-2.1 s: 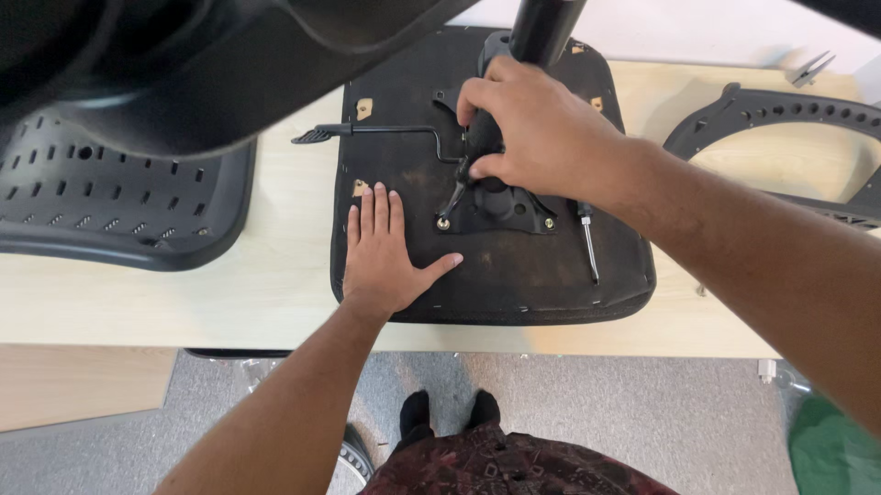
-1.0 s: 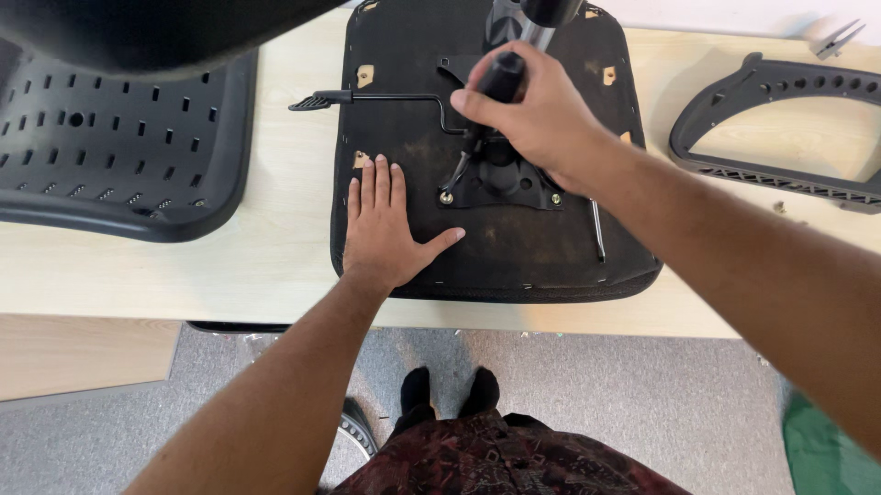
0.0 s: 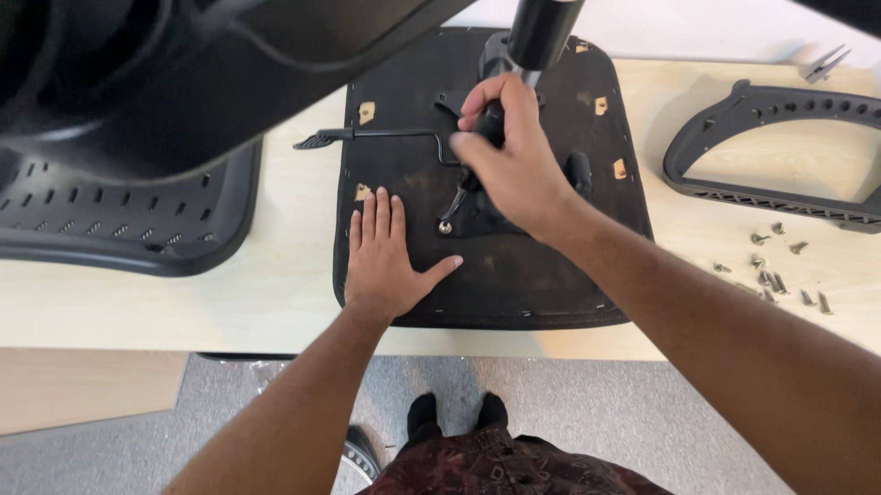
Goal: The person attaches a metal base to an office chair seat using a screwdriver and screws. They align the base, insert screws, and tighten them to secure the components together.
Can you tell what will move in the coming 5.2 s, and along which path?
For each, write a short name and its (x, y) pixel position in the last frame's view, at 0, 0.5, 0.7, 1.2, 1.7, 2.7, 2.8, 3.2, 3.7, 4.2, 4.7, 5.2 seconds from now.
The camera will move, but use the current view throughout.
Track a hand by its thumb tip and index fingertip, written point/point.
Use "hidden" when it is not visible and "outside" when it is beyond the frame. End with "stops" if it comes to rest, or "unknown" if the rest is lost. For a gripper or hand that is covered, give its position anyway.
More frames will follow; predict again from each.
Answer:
black-handled Phillips screwdriver: (475, 162) (472, 162) (478, 156) (478, 165) (515, 156) (509, 162) (508, 163) (521, 163) (523, 166) (530, 163) stops
left hand: (458, 263)/(388, 197) (455, 262)/(394, 196) (445, 248)/(423, 193) (441, 229)/(431, 227) (438, 220)/(424, 209) (435, 226)/(438, 212) (439, 220)/(438, 213) (443, 219)/(437, 211) (439, 208)/(420, 218) (456, 231)/(430, 195) (448, 233)/(440, 206) (453, 233)/(444, 199)
right hand: (453, 135)/(464, 98) (476, 131)/(469, 88) (456, 170)/(477, 107) (477, 162)/(485, 99) (525, 147)/(548, 99) (521, 161)/(538, 106) (511, 154)/(530, 103) (525, 152)/(547, 104) (534, 158)/(557, 109) (542, 156)/(567, 107) stops

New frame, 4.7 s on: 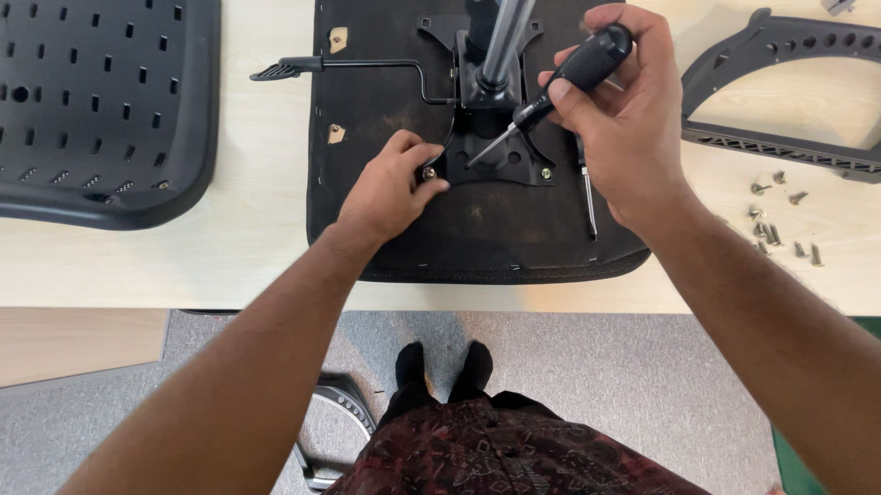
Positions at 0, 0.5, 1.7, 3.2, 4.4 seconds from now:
black-handled Phillips screwdriver: (545, 99) (542, 101) (568, 146) (646, 203) (844, 302)
small metal screw: (429, 173) (433, 171) (404, 158) (598, 195) (795, 232)
left hand: (447, 183)/(438, 153) (453, 183)/(443, 146) (398, 156)/(399, 149) (593, 203)/(590, 194) (807, 238)/(795, 229)
right hand: (558, 86)/(591, 22) (557, 90)/(589, 29) (535, 98)/(566, 70) (606, 200)/(603, 188) (790, 232)/(780, 239)

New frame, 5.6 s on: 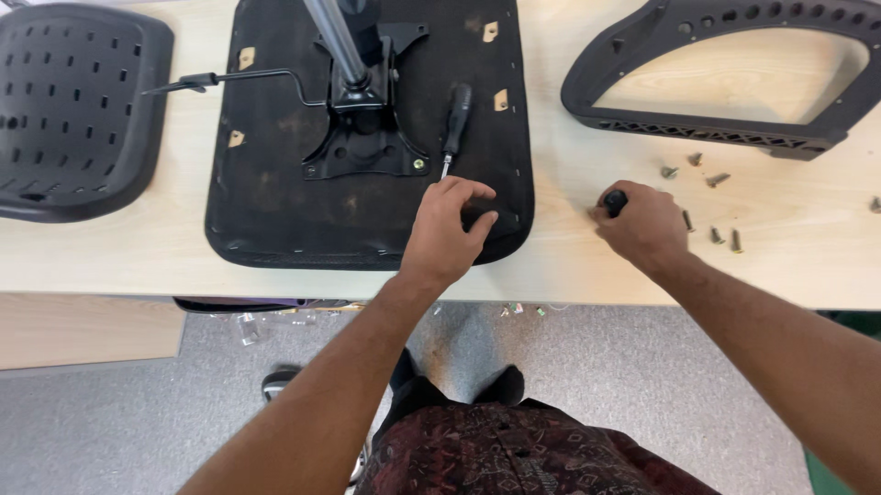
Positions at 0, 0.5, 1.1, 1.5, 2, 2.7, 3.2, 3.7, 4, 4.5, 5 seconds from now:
black-handled Phillips screwdriver: (614, 202) (573, 111) outside (451, 6) (468, 143) (456, 136) (456, 138) (446, 133) (441, 119) (453, 126) (452, 148)
chair base with gas lift, mounting plate and casters: (355, 76) (355, 76) (377, 25) (382, 28) (376, 71) (361, 71) (360, 74) (350, 70) (333, 56) (347, 72) (331, 72)
left hand: (493, 217)/(490, 198) (378, 55)/(314, 8) (405, 18)/outside (389, 30)/outside (353, 76)/(304, 47) (341, 146)/(333, 152) (350, 157)/(335, 153) (339, 142)/(332, 153) (318, 125)/(314, 136) (337, 140)/(325, 144) (349, 141)/(335, 129)
right hand: (593, 217)/(603, 212) (522, 123)/(538, 95) outside (393, 14)/outside (442, 157)/(456, 146) (444, 143)/(448, 149) (437, 150)/(450, 152) (436, 143)/(453, 149) (423, 137)/(448, 150) (432, 145)/(454, 151) (427, 162)/(435, 152)

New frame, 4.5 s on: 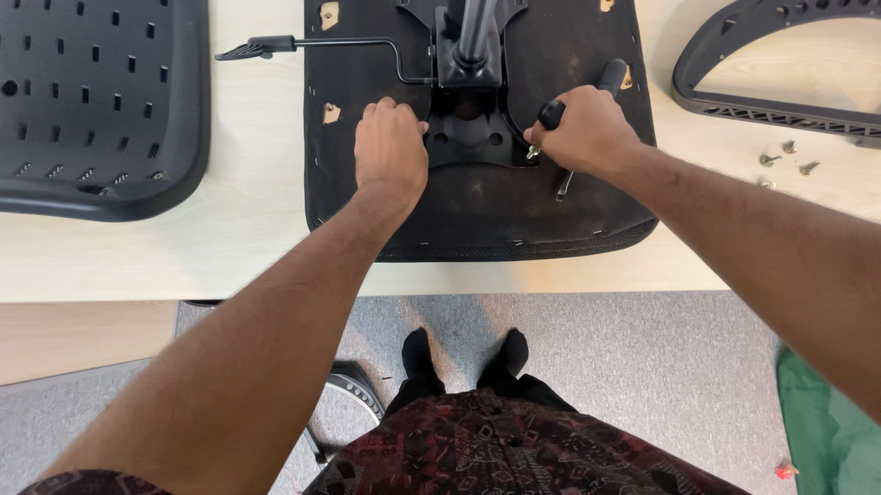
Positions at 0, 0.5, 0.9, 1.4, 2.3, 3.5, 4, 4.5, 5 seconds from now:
black-handled Phillips screwdriver: (552, 115) (558, 140) (615, 140) (778, 239) (780, 201) hidden outside outside (356, 1)
chair base with gas lift, mounting plate and casters: (471, 55) (473, 57) (477, 51) (477, 51) (477, 51) outside outside outside outside
small metal screw: (531, 153) (531, 151) (563, 129) (733, 173) hidden hidden hidden hidden hidden
left hand: (425, 126)/(410, 130) (447, 128)/(432, 115) (488, 179)/(479, 151) (503, 177)/(475, 128) (479, 154)/(427, 120) outside outside outside outside
right hand: (529, 135)/(548, 142) (530, 154)/(535, 143) (572, 128)/(576, 129) (736, 173)/(744, 184) (728, 148)/(732, 155) unknown

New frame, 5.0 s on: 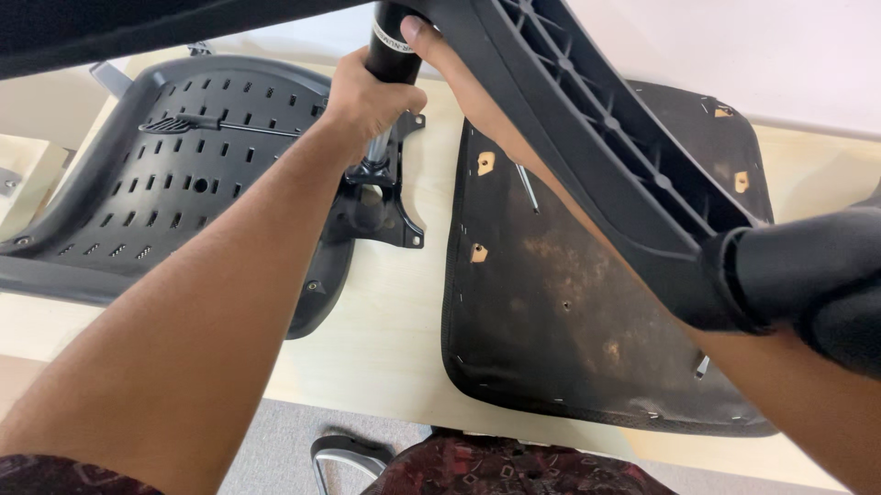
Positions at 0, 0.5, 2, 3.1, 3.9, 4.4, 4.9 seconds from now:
black-handled Phillips screwdriver: (526, 186) hidden (782, 293) (655, 264) (684, 297) (678, 288) (707, 292)
black-handled flat screwdriver: (703, 366) (703, 366) (785, 341) (852, 339) stops
chair base with gas lift, mounting plate and casters: (376, 148) (385, 151) (364, 161) (364, 161) (368, 152) (395, 123) (542, 116)
left hand: (416, 104)/(402, 82) (416, 101)/(401, 82) (610, 316)/(553, 258) (593, 310)/(551, 256) (389, 88)/(369, 73) (430, 33)/(415, 27) outside
right hand: (501, 143)/(539, 118) (615, 225)/(673, 195) (750, 308)/(779, 299) (652, 322)/(616, 323) (663, 303)/(693, 273) (671, 306)/(685, 279) (685, 293)/(694, 281)

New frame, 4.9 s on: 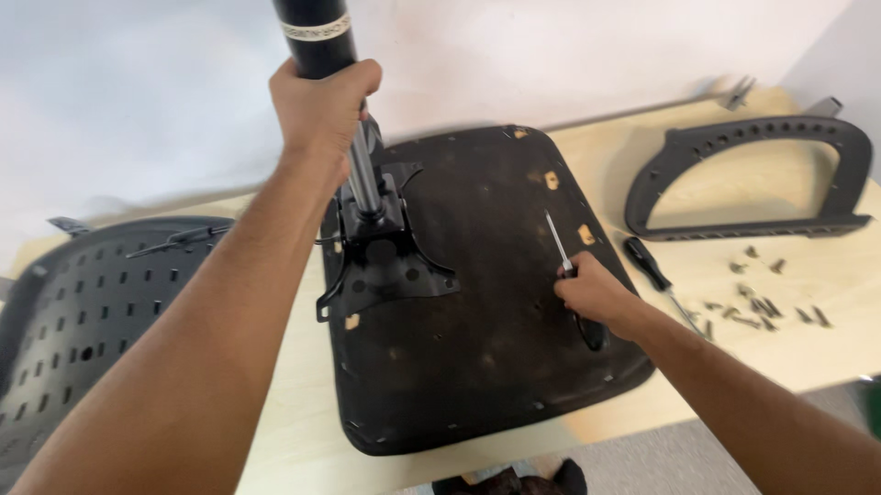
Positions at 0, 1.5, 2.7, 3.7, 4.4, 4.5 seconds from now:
black-handled Phillips screwdriver: (571, 282) (543, 276) (551, 276) (546, 291) (552, 282) (553, 282)
chair base with gas lift, mounting plate and casters: (363, 186) (464, 208) stops
left hand: (373, 81)/(353, 77) (468, 319)/(420, 277) (447, 318)/(419, 287) (436, 330)/(411, 293) (430, 321)/(419, 298) (429, 320)/(418, 299)
right hand: (554, 289)/(560, 276) (521, 285)/(529, 271) (529, 288)/(527, 270) (523, 314)/(529, 273) (526, 304)/(533, 276) (525, 304)/(534, 278)

